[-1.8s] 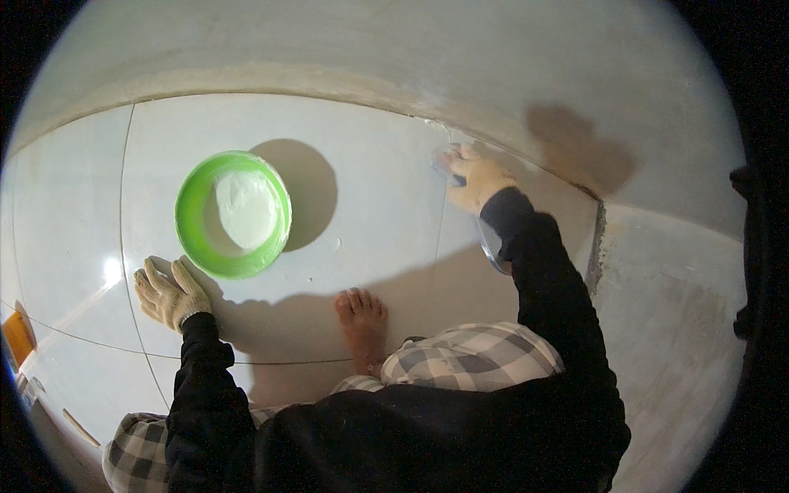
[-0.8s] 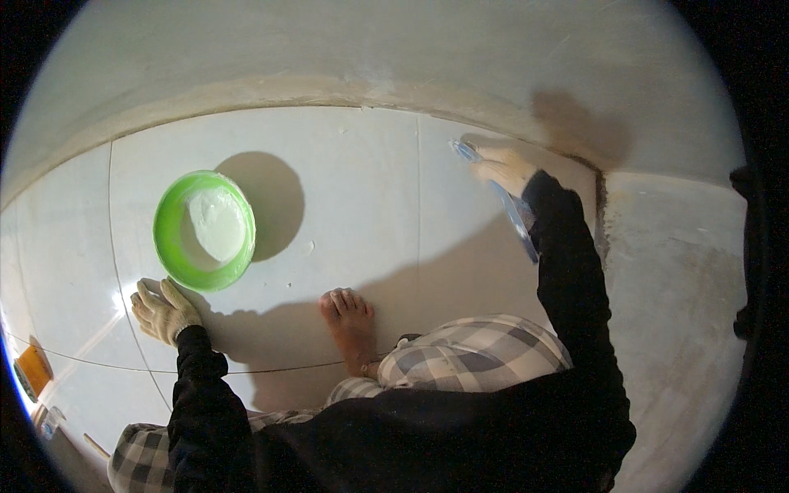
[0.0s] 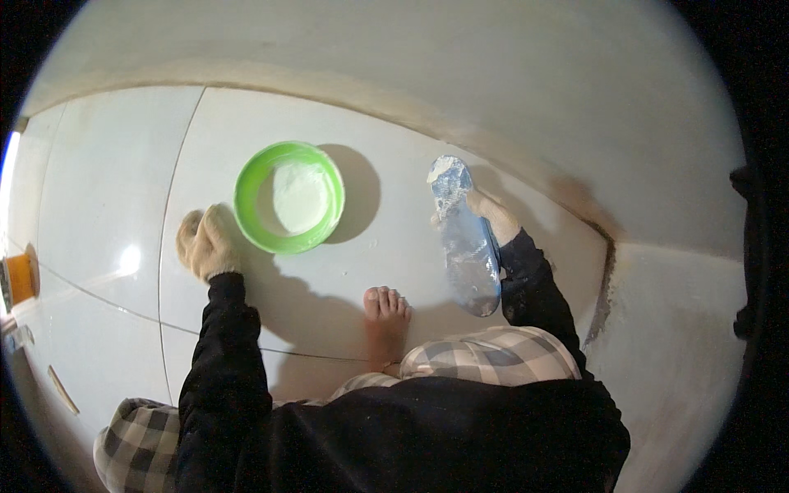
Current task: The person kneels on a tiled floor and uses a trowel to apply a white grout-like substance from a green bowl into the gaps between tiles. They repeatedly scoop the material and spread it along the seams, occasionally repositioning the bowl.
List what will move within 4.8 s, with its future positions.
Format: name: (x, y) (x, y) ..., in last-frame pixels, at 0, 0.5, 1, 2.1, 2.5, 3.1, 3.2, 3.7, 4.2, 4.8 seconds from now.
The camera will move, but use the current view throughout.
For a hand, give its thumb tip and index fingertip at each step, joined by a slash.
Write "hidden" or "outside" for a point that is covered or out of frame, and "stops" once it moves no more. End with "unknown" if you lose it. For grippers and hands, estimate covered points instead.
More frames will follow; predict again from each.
green plastic bowl: (290, 197) (288, 197) (273, 198) (273, 198) (273, 198) (273, 198) (273, 198) (273, 198) (273, 198) (280, 187)
blue flip-flop used as a trowel: (466, 237) (382, 225) (465, 232) (483, 263) (494, 223) (506, 255) (498, 267) (426, 222) (413, 218) (404, 206)
left hand: (213, 217)/(210, 208) (244, 182)/(244, 189) (208, 218)/(195, 216) (204, 255)/(172, 250) (207, 253)/(175, 248) (207, 253)/(174, 249) (208, 253)/(176, 247) (208, 247)/(189, 237) (210, 247)/(188, 237) (251, 188)/(247, 177)
right hand: (459, 195)/(440, 196) (375, 260)/(344, 256) (441, 215)/(431, 192) (461, 272)/(435, 256) (465, 218)/(453, 197) (476, 262)/(457, 255) (476, 275)/(455, 265) (401, 246)/(380, 235) (375, 243)/(371, 238) (375, 211)/(357, 196)

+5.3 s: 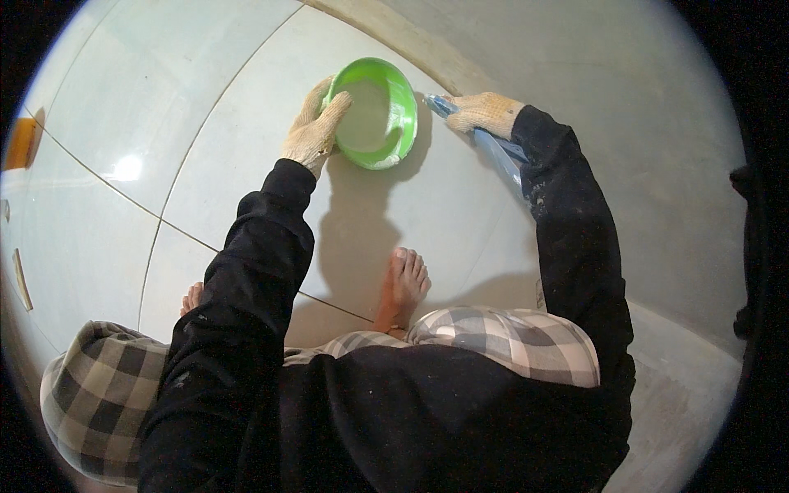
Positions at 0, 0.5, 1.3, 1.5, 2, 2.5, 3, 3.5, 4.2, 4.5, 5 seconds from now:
green plastic bowl: (371, 113) (372, 117) (383, 132) (375, 132) (383, 138) (315, 95) (280, 105) stops
blue flip-flop used as a trowel: (491, 148) (476, 198) (471, 206) (460, 223) (467, 173) (474, 230) (481, 180) (467, 178) (498, 162) (500, 195) (512, 226)
left hand: (349, 94)/(335, 81) (351, 101)/(341, 84) (381, 159)/(348, 102) (368, 155)/(352, 106) (383, 168)/(368, 105) (289, 106)/(279, 82) (214, 155)/(190, 145) (226, 155)/(199, 141) (217, 167)/(184, 156) (212, 170)/(179, 159) (216, 172)/(186, 161)
right hand: (447, 121)/(461, 124) (432, 192)/(418, 160) (413, 177)/(423, 184) (414, 180)/(407, 189) (414, 148)/(434, 156) (472, 177)/(447, 185) (473, 151)/(495, 136) (466, 143)/(485, 129) (463, 156)/(464, 129) (484, 172)/(490, 153) (530, 177)/(501, 177)

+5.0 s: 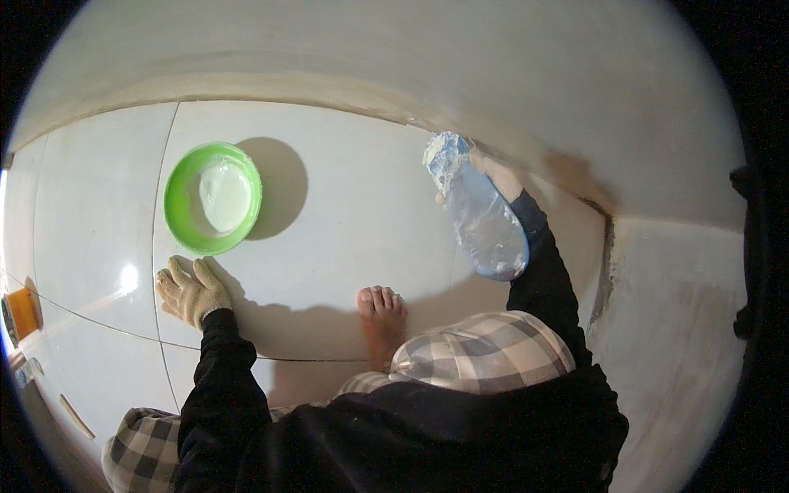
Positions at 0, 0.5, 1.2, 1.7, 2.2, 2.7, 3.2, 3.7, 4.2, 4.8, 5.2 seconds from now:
green plastic bowl: (213, 198) (213, 198) (213, 198) (213, 198) (277, 159) (270, 137) (281, 140) (276, 158) (281, 149) (270, 155) (263, 161)
blue flip-flop used as a trowel: (477, 207) (453, 170) (430, 149) (507, 224) (473, 223) (391, 208) (421, 188) (489, 201) (505, 216) (466, 241) (465, 147)
left hand: (198, 262)/(170, 261) (196, 262)/(169, 260) (193, 262)/(163, 262) (156, 262)/(165, 255) (196, 154)/(233, 138) (193, 118)/(228, 116) (208, 136)/(242, 117) (193, 148)/(235, 130) (204, 127)/(241, 118) (199, 141)/(236, 129) (185, 150)/(228, 135)
right hand: (473, 152)/(448, 165) (429, 178)/(423, 143) (398, 163)/(391, 140) (504, 170)/(488, 169) (445, 223)/(431, 163) (369, 237)/(322, 210) (399, 133)/(376, 150) (451, 202)/(453, 160) (513, 168)/(473, 165) (470, 249)/(431, 199) (455, 153)/(439, 112)

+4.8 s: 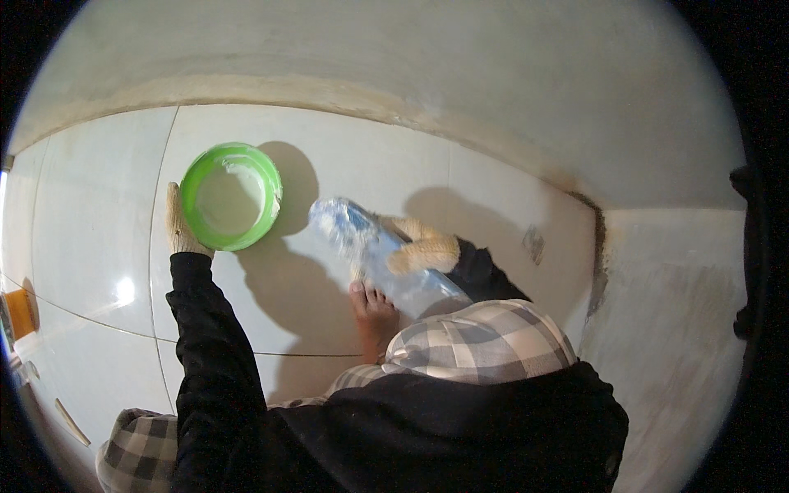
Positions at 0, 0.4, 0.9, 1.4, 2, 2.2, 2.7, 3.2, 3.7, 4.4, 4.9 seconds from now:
green plastic bowl: (231, 196) (224, 203) (225, 201) (224, 202) (228, 202) (234, 203) (261, 196) (251, 198) (226, 205) (233, 209) (221, 215)
blue flip-flop used as a trowel: (387, 256) (406, 170) (494, 213) (478, 176) (478, 222) (455, 249) (350, 219) (386, 222) (404, 184) (426, 195) (424, 176)
left hand: (174, 187)/(204, 175) (164, 195)/(198, 180) (166, 196)/(198, 182) (166, 196)/(196, 178) (169, 198)/(198, 186) (171, 189)/(205, 177) (215, 166)/(229, 167) (184, 192)/(215, 178) (155, 214)/(192, 201) (158, 217)/(195, 205) (152, 221)/(184, 207)
right hand: (386, 264)/(357, 223) (396, 176)/(379, 140) (474, 197)/(467, 164) (453, 193)/(432, 171) (456, 200)/(460, 167) (426, 236)/(424, 197) (318, 213)/(300, 179) (347, 203)/(342, 220) (383, 184)/(384, 147) (388, 168)/(396, 150) (401, 172)/(394, 143)

